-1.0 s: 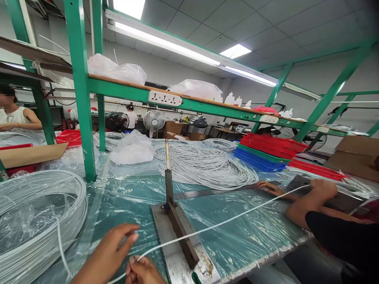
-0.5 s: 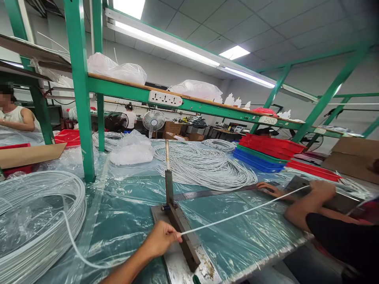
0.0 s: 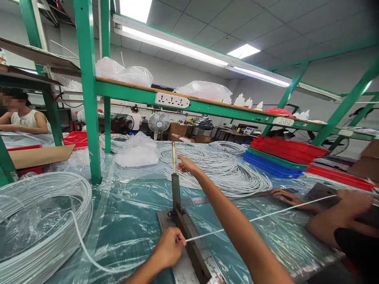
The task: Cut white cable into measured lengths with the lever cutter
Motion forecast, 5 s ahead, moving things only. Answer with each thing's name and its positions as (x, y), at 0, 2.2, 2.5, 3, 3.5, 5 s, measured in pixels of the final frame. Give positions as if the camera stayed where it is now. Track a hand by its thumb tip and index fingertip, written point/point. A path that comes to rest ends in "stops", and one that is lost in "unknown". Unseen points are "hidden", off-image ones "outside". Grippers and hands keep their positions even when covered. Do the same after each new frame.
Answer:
white cable: (187, 241) (182, 248) (180, 251) (176, 242) (170, 231) (150, 259)
cutter lever with wooden handle: (175, 172) (209, 201) (184, 170) (174, 171) stops
left hand: (181, 243)/(187, 248) (182, 249)/(174, 259) (179, 252)/(177, 266) unknown
right hand: (178, 152)/(174, 158) (250, 185)/(218, 189) (194, 147)/(183, 152) (175, 165)/(174, 166) (168, 266)/outside (122, 255)/outside

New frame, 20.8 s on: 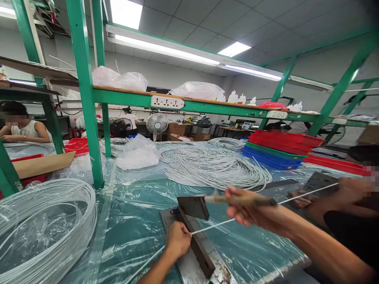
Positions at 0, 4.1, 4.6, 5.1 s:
white cable: (193, 233) (156, 252) (179, 237) (194, 235)
cutter lever with wooden handle: (211, 200) (176, 172) stops
right hand: (224, 188)/(227, 197) (137, 246)/(117, 268) unknown

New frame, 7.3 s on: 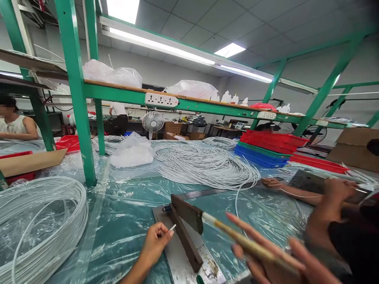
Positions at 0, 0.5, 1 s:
white cable: (172, 228) (171, 241) (138, 201)
cutter lever with wooden handle: (213, 221) (173, 167) (167, 168)
left hand: (175, 229)/(167, 237) (172, 243)/(169, 253) (142, 204)/(146, 207)
right hand: (275, 236)/(225, 220) (176, 141)/(169, 145) (157, 182)/(154, 182)

